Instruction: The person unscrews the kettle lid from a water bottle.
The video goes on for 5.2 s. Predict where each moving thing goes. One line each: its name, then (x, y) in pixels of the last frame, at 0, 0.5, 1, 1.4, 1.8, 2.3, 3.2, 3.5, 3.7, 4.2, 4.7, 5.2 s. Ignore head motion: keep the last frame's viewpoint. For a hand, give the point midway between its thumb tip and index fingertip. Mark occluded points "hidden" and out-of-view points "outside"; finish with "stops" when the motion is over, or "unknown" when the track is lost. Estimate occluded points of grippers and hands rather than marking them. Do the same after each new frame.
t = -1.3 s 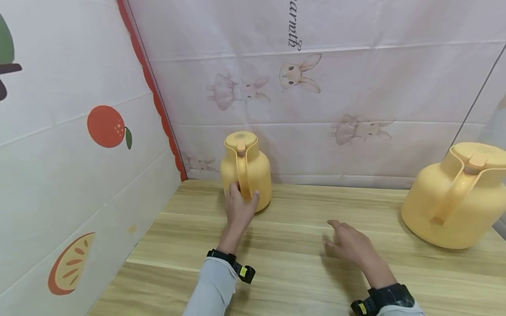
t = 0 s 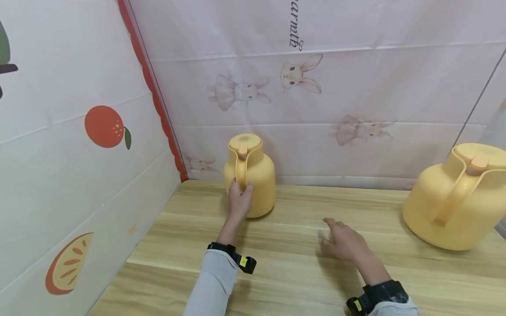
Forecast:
yellow thermos kettle: (249, 179) (259, 184) (270, 191) (281, 198) (289, 203) (300, 211) (317, 225) stops
yellow kettle lid with white underside: (245, 143) (254, 147) (266, 152) (278, 158) (288, 162) (302, 169) (321, 182) stops
left hand: (247, 185) (246, 194) (250, 203) (258, 212) (263, 217) (270, 225) (278, 235) (278, 235) (278, 235) (279, 235) stops
right hand: (318, 231) (321, 231) (327, 232) (332, 235) (342, 240) (354, 248) (371, 252) (369, 248) (365, 240) (358, 217) (348, 197) (334, 190)

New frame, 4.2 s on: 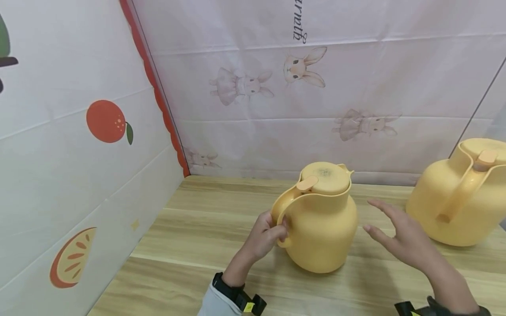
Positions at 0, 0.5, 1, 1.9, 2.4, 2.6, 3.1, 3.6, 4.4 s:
right hand: (361, 213) (352, 193) (338, 186) (312, 180) (303, 176) stops

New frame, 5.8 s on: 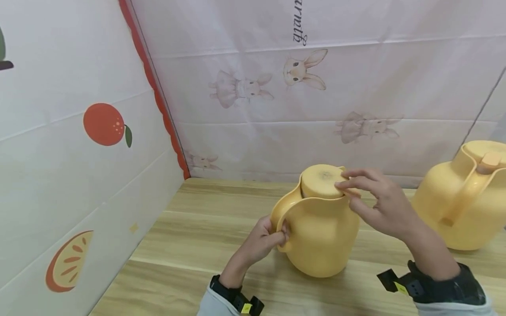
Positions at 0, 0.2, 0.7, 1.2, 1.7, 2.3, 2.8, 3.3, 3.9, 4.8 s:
right hand: (340, 192) (344, 187) (342, 172) (332, 165) (326, 163) (303, 162) (291, 174) (297, 190) (313, 203) (352, 183)

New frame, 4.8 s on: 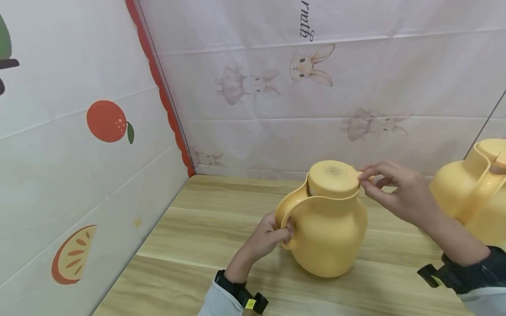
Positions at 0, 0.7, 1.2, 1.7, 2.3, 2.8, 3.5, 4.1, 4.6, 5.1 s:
yellow kettle lid with white underside: (333, 177) (333, 177) (333, 177) (332, 177) (331, 178) (331, 179) (331, 179) (337, 166) (349, 165) (376, 164)
right hand: (359, 183) (356, 176) (354, 175) (339, 174) (313, 185) (313, 188) (311, 184) (315, 167) (328, 165) (357, 162)

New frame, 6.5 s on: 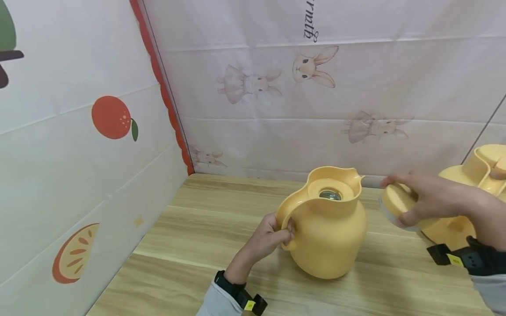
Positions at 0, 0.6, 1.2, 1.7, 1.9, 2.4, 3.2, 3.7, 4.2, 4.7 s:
yellow kettle lid with white underside: (405, 206) (403, 221) (400, 234) (395, 227) (398, 227) (399, 227) (396, 230) (396, 243) (393, 253) (387, 258)
right hand: (384, 203) (383, 218) (382, 231) (382, 224) (387, 223) (393, 227) (400, 231) (400, 246) (398, 254) (392, 261)

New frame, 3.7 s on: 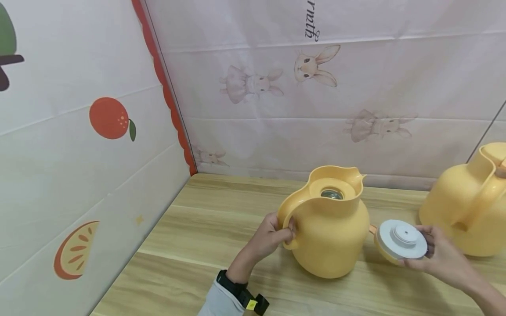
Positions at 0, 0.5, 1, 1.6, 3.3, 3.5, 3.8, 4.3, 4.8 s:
yellow thermos kettle: (329, 226) (329, 225) (328, 225) (328, 226) (324, 213) (322, 208) (320, 202) (319, 193) (321, 187)
yellow kettle lid with white underside: (400, 242) (397, 253) (391, 258) (390, 259) (375, 238) (371, 231) (366, 224) (362, 214) (361, 207)
left hand: (288, 234) (288, 234) (288, 235) (289, 235) (284, 206) (284, 201) (284, 196) (284, 189) (288, 183)
right hand: (404, 245) (402, 254) (396, 261) (393, 262) (378, 241) (374, 234) (371, 226) (366, 219) (364, 212)

